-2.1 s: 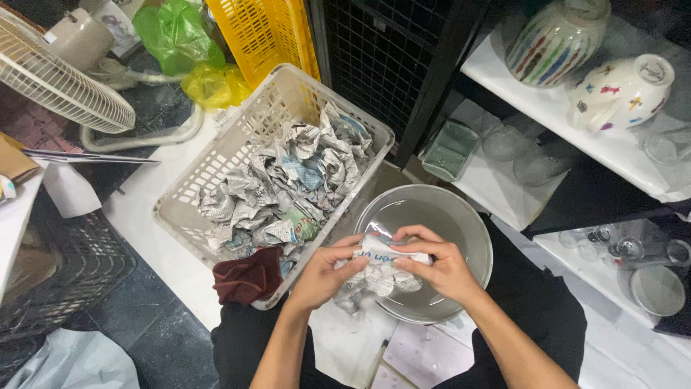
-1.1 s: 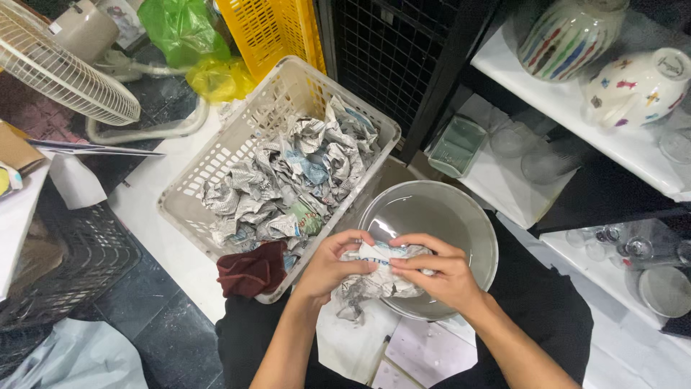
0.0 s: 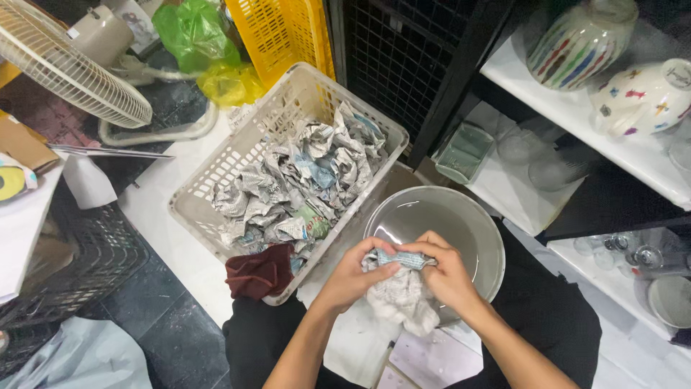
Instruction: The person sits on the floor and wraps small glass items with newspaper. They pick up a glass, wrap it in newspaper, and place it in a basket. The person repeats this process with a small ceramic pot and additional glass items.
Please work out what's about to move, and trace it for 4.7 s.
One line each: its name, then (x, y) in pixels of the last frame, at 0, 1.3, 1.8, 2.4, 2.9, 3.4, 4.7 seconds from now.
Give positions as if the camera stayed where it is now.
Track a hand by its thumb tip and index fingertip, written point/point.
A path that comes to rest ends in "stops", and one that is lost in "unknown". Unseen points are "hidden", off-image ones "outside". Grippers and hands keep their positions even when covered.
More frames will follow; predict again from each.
newspaper-wrapped glass bundle: (399, 281) (399, 282) (394, 274) (394, 273) (391, 266) (389, 258) (397, 266)
left hand: (398, 269)/(394, 255) (395, 269)/(387, 259) (395, 271)/(389, 255) (390, 271)/(381, 265) (391, 267)/(385, 260) (390, 259)/(379, 258) (374, 251)/(404, 256)
right hand: (429, 269)/(400, 250) (410, 274)/(396, 256) (408, 264)/(401, 250) (407, 264)/(396, 246) (395, 262)/(398, 235) (384, 290)/(393, 264) (412, 254)/(409, 247)

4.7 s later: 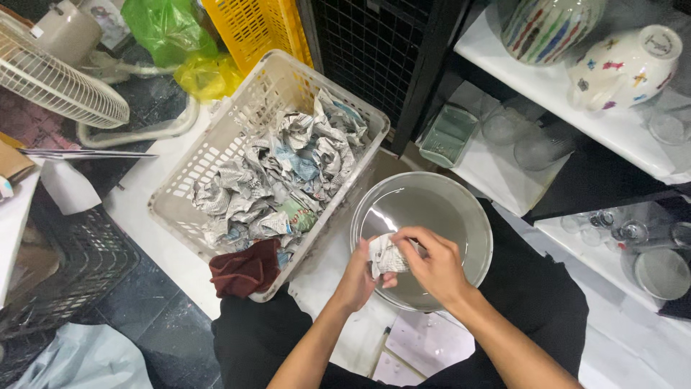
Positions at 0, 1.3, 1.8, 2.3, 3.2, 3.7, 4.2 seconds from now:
newspaper-wrapped glass bundle: (387, 255) (370, 252) (367, 259) (374, 266) (389, 260) (384, 255) (370, 259)
left hand: (362, 240)/(393, 244) (363, 242)/(372, 241) (364, 246)/(373, 242) (365, 252)/(376, 256) (377, 245)/(375, 254) (380, 242)/(375, 247) (356, 232)/(360, 238)
right hand: (400, 242)/(398, 235) (391, 248)/(389, 239) (385, 248)/(388, 250) (388, 239)/(399, 266) (394, 238)/(387, 249) (400, 227)/(397, 250) (371, 266)/(373, 253)

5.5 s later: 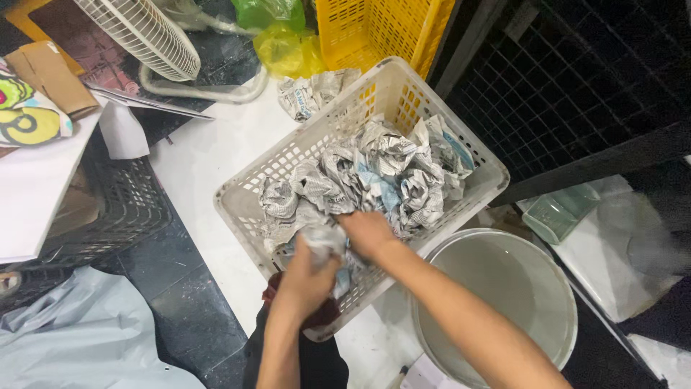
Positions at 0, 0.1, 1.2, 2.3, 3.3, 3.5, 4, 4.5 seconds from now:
newspaper-wrapped glass bundle: (323, 244) (343, 252) hidden hidden hidden hidden hidden hidden
newspaper sheet with blue banner: hidden hidden hidden hidden (371, 164) (383, 154) (440, 181) (494, 272)
left hand: (336, 258)/(326, 238) (343, 272)/(336, 250) (351, 277)/(352, 267) (355, 267)/(350, 263) (353, 192)/(346, 168) (372, 194)/(348, 164) (379, 187)/(381, 179) (413, 209)/(425, 216)
right hand: (354, 234)/(343, 220) (360, 225)/(353, 221) (366, 230)/(354, 224) (394, 208)/(368, 155) (383, 155)/(379, 151) (414, 131)/(407, 126) (506, 174)/(488, 170) (583, 356)/(586, 342)

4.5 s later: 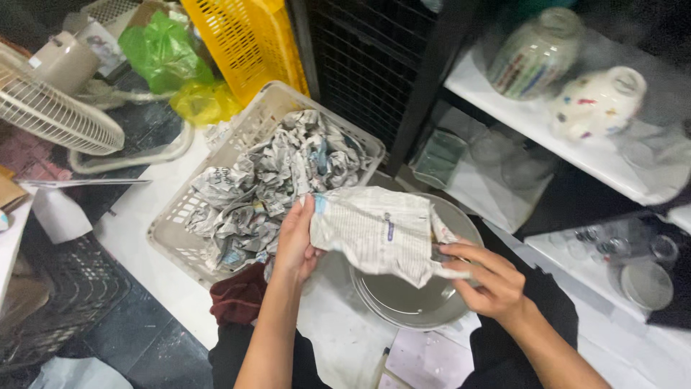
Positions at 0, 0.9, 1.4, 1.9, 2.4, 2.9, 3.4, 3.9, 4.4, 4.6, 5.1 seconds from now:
newspaper sheet with blue banner: (378, 230) (461, 226) (484, 246) (476, 242) (503, 238) (548, 266) (545, 259) (474, 241) (399, 218) (389, 210) (372, 199)
small clear stemmed glass: (588, 238) (588, 238) (588, 238) (588, 238) (588, 238) (588, 238) (579, 237) (581, 258) (431, 233) (412, 236) (383, 239)
left hand: (308, 200)/(321, 203) (474, 264)/(474, 247) (472, 273)/(476, 259) (452, 265)/(448, 240) (496, 296)/(506, 257) (533, 305)/(552, 269) (547, 310)/(545, 269) (483, 301)/(473, 244) (409, 277)/(401, 219) (398, 268)/(391, 216) (375, 251)/(375, 232)
right hand: (455, 273)/(450, 261) (490, 316)/(496, 290) (518, 319)/(528, 316) (513, 314)/(515, 309) (552, 291)/(548, 279) (580, 255)/(611, 237) (566, 239)/(584, 229) (570, 256)/(594, 251) (431, 226)/(427, 221) (417, 234)/(413, 223) (405, 279)/(415, 209)

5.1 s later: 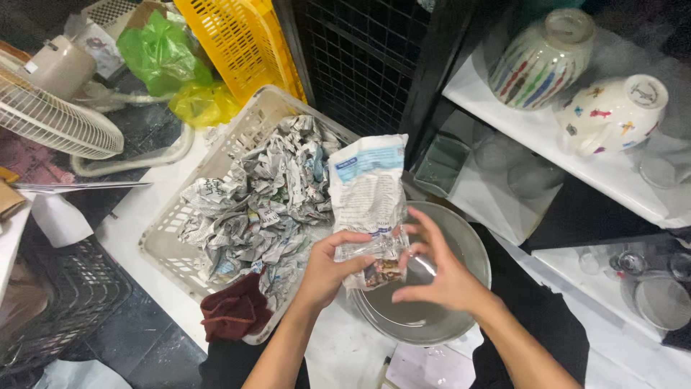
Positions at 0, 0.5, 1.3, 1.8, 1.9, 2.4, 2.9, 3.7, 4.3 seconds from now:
newspaper sheet with blue banner: (368, 207) (369, 206) (385, 214) (392, 212) (390, 214) (384, 216) (384, 225) (387, 257) (385, 237)
left hand: (370, 261)/(371, 242) (366, 258)/(367, 238) (375, 269)/(380, 249) (401, 307)/(393, 255) (401, 282)/(392, 255) (380, 259)/(377, 249) (379, 261)/(378, 245) (363, 251)/(373, 248) (363, 254)/(375, 246)
right hand: (399, 292)/(411, 220) (417, 269)/(421, 261) (398, 264)/(403, 244) (420, 248)/(419, 240) (418, 249)/(419, 242) (403, 253)/(405, 232) (404, 257)/(402, 235) (413, 261)/(404, 246) (417, 259)/(408, 241)

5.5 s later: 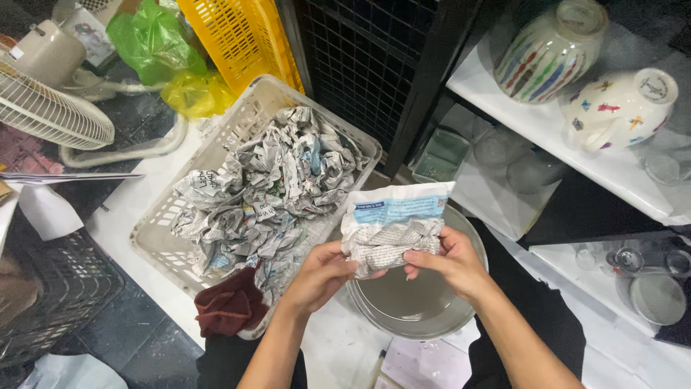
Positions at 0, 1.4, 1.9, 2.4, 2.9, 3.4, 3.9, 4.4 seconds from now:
newspaper sheet with blue banner: (394, 227) (390, 219) (384, 225) (374, 233) (373, 255) (377, 259) stops
left hand: (358, 264)/(372, 248) (362, 270)/(352, 237) (377, 287)/(363, 228) (377, 273)/(369, 236) (367, 262)/(366, 245) (371, 264)/(379, 249) (374, 262)/(375, 249) (373, 254)/(372, 253)
right hand: (409, 254)/(408, 239) (405, 249)/(406, 237) (401, 252)/(398, 240) (394, 258)/(394, 248) (398, 275)/(399, 247) (402, 258)/(394, 248) (397, 263)/(393, 246) (396, 263)/(395, 252)

